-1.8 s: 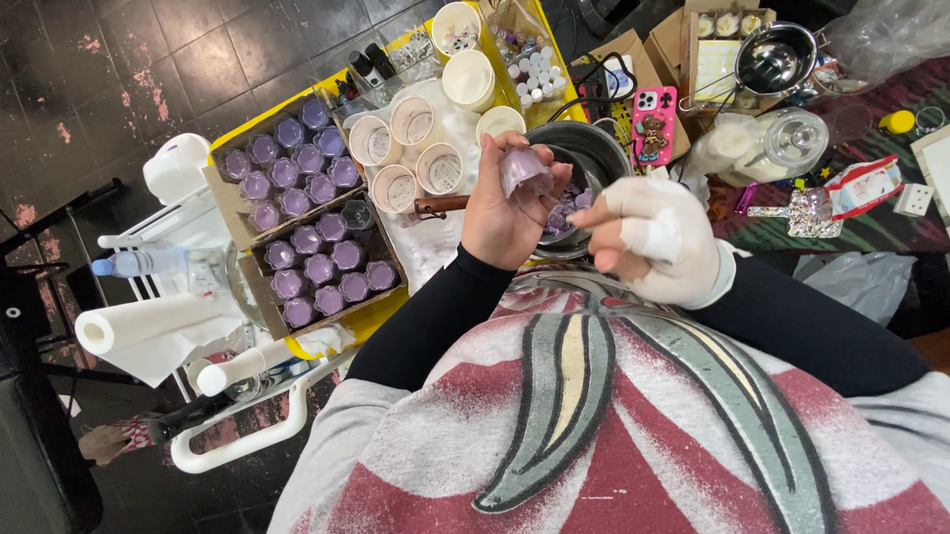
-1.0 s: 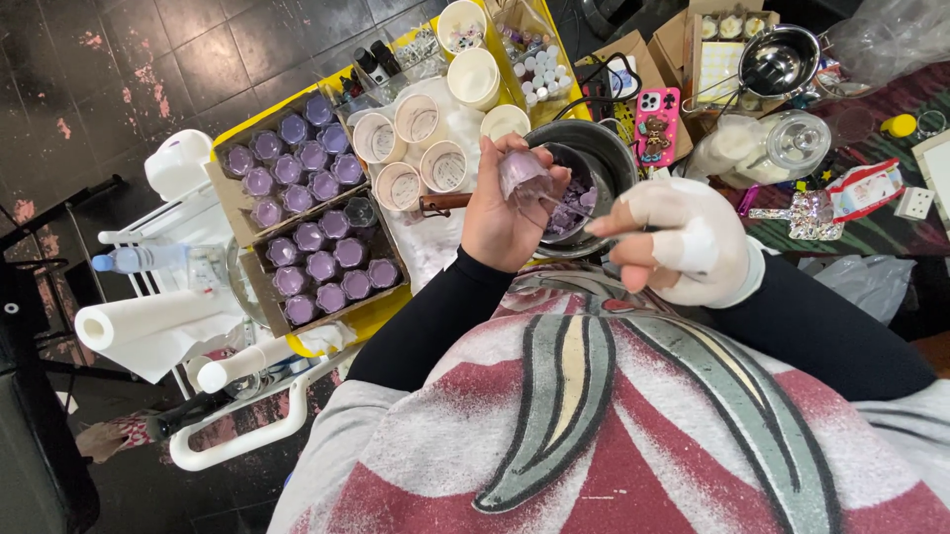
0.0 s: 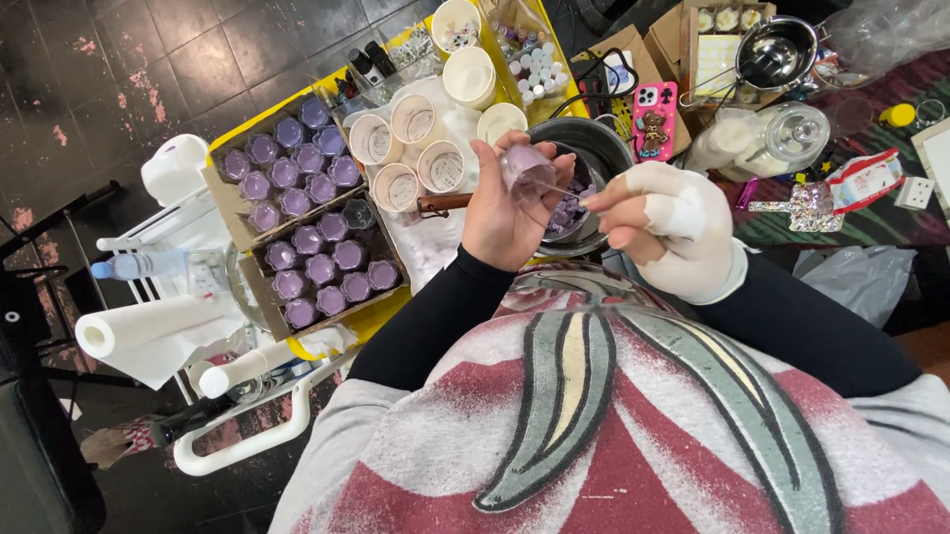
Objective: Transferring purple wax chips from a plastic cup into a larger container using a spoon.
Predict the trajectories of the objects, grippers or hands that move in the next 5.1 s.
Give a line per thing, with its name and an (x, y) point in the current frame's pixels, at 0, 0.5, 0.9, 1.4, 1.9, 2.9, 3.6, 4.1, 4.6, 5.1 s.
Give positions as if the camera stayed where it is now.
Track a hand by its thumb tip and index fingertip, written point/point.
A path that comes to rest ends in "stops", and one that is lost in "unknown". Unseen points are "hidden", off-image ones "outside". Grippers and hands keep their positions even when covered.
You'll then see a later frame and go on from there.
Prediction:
small clear plastic cup with purple wax: (528, 171) (534, 178) (507, 166) (484, 169) (483, 179) (460, 179) (452, 182) (458, 183) (465, 201) (544, 224)
metal spatula spoon with white grip: (594, 200) (612, 200) (672, 189) (662, 184) (659, 169) (653, 152) (659, 154) (667, 153) (656, 116) (594, 168)
left hand: (469, 144)/(520, 143) (479, 144)/(528, 148) (455, 142)/(501, 134) (433, 150)/(477, 137) (434, 157)/(474, 149) (410, 162)/(452, 150) (402, 166)/(443, 152) (407, 165)/(449, 154) (419, 170)/(469, 164) (519, 180)/(570, 164)
right hand: (600, 237)/(611, 224) (622, 226)/(628, 219) (705, 195)/(684, 207) (675, 195)/(693, 181) (661, 181)/(680, 168) (667, 147)/(705, 141) (678, 143)/(718, 137) (692, 141)/(732, 142) (691, 106)/(693, 105) (617, 159)/(614, 154)

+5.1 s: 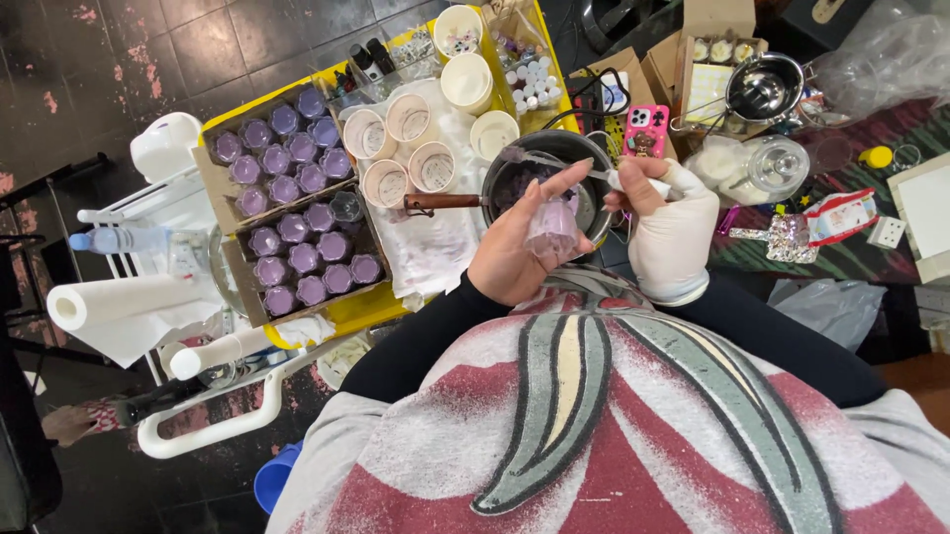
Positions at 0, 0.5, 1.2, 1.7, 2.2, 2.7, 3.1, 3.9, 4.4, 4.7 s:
small clear plastic cup with purple wax: (552, 227) (554, 222) (554, 222) (508, 244) (494, 243) (493, 246) (493, 245) (487, 237) (502, 206) (516, 190)
metal spatula spoon with white grip: (606, 175) (592, 173) (589, 172) (613, 203) (598, 231) (630, 199) (614, 219) (593, 236) (663, 188) (612, 245)
left hand: (531, 181)/(583, 169) (525, 179)/(576, 166) (525, 179)/(578, 167) (506, 200)/(545, 194) (494, 195)/(538, 196) (498, 204)/(540, 204) (496, 201)/(539, 199) (487, 192)/(540, 197) (474, 170)/(509, 163) (484, 149)/(536, 142)
right hand: (629, 168)/(627, 162) (606, 174)/(625, 168) (616, 168)/(607, 158) (639, 239)/(615, 224) (625, 270)/(599, 257) (636, 226)/(635, 208) (621, 248)/(618, 233) (608, 272)/(591, 253) (713, 224)/(694, 193) (638, 293)/(636, 258)

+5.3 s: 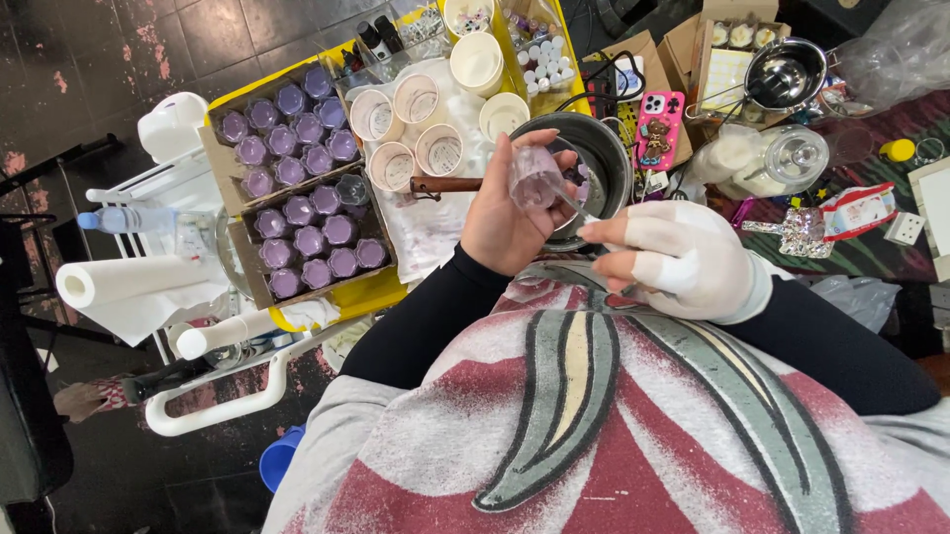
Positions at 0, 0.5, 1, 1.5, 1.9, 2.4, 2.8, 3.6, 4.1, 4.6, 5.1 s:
small clear plastic cup with purple wax: (534, 178) (538, 172) (541, 174) (545, 170) (540, 166) (550, 175) (554, 175) (568, 176) (566, 168) (563, 167) (559, 163)
metal spatula spoon with white grip: (592, 224) (602, 229) (606, 235) (612, 232) (609, 215) (593, 235) (593, 234) (615, 224) (623, 198) (621, 216) (609, 229)
left hand: (496, 138)/(547, 136) (494, 135)/(537, 135) (497, 134)/(540, 137) (504, 133)/(545, 136) (497, 133)/(538, 131) (511, 133)/(555, 142) (514, 133)/(560, 139) (525, 131)/(575, 140) (520, 127)/(572, 132) (513, 132)/(574, 132) (507, 130)/(568, 122)
right hand: (610, 287)/(604, 266) (626, 289)/(632, 268) (629, 296)/(635, 278) (632, 290)/(640, 274) (653, 235)/(642, 241) (622, 301)/(614, 279) (609, 298)/(610, 280) (637, 257)/(633, 243) (636, 232)/(637, 231) (631, 233)/(633, 233) (616, 258)/(618, 253)

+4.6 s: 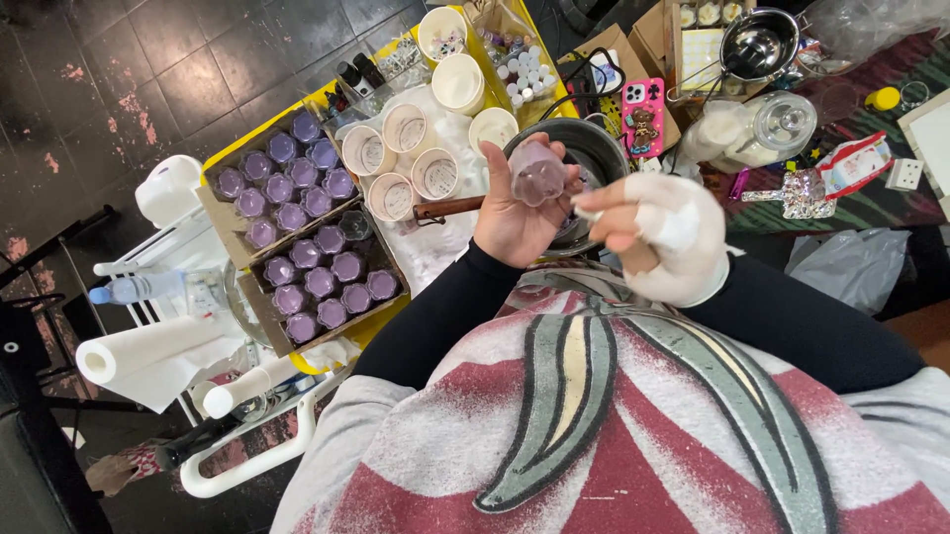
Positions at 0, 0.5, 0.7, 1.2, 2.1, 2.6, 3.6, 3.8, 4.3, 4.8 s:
metal spatula spoon with white grip: (589, 215) (580, 229) (587, 235) (612, 214) (577, 201) (566, 204) (563, 230) (564, 218) (569, 223) (586, 212)
left hand: (482, 147)/(542, 139) (477, 146)/(535, 130) (470, 145)/(526, 126) (496, 139)/(536, 118) (483, 135)/(530, 130) (482, 138)/(529, 133) (485, 142)/(527, 140) stops
right hand: (602, 230)/(604, 230) (591, 256)/(592, 251) (607, 267)/(609, 263) (632, 247)/(634, 243) (585, 253)/(590, 232) (580, 250)/(582, 233) (578, 285)/(578, 263) (580, 271)/(579, 248) (581, 280)/(586, 255) (602, 252)/(605, 240)

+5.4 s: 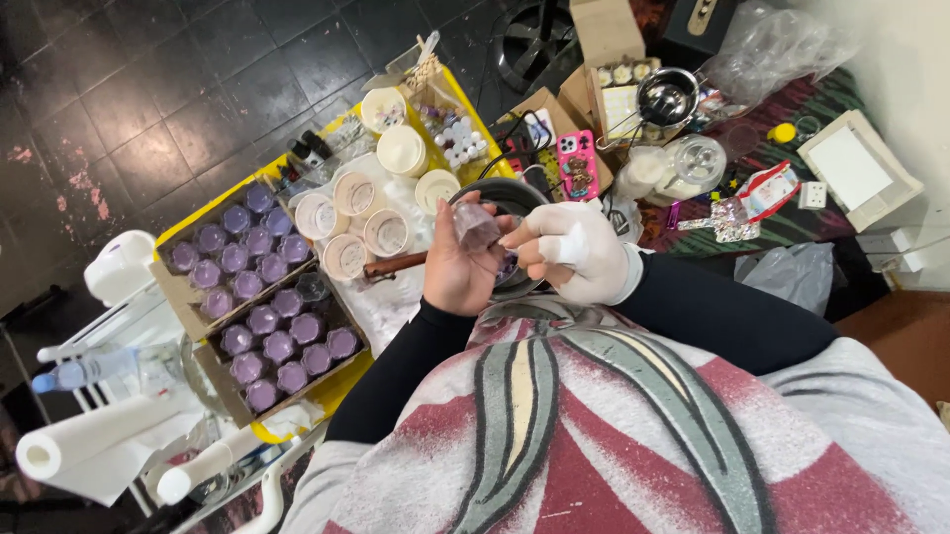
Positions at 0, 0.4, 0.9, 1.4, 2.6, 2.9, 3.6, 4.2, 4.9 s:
metal spatula spoon with white grip: (515, 248) (526, 258) (517, 253) (509, 275) (510, 248) (519, 260) (515, 249) (509, 265) (500, 279)
left hand: (438, 205)/(473, 197) (433, 205)/(471, 199) (424, 203)/(464, 196) (429, 205)/(469, 200) (427, 204)/(468, 200) (420, 207)/(461, 198) stops
right hand: (526, 265)/(527, 258) (544, 290)/(545, 278) (538, 285)/(535, 273) (537, 333)/(532, 307) (538, 270)/(532, 265) (537, 275)/(538, 271) (535, 270)/(533, 260) (521, 316)/(524, 288) (532, 315)/(516, 309)

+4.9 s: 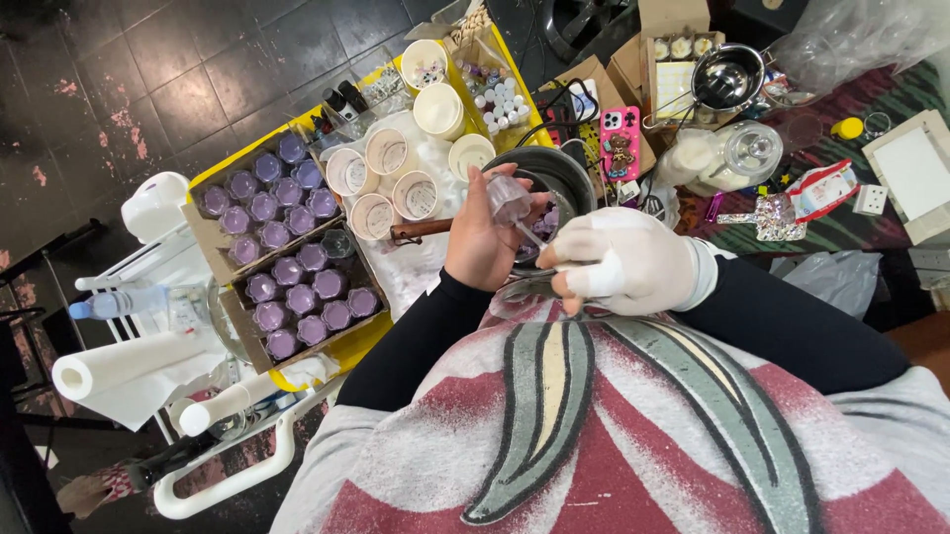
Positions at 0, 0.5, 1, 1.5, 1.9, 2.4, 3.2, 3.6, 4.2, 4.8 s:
metal spatula spoon with white grip: (551, 254) (555, 252) (548, 247) (549, 246) (550, 244) (553, 238) (566, 243) (550, 231) (549, 241) (559, 252)
right hand: (580, 294)/(566, 286) (575, 303)/(572, 281) (577, 285)/(563, 277) (566, 299)/(566, 276) (561, 288)/(561, 269) (569, 287)/(568, 264) (591, 288)/(588, 270) (560, 290)/(560, 262) (564, 295)/(566, 272) (581, 309)/(580, 280)

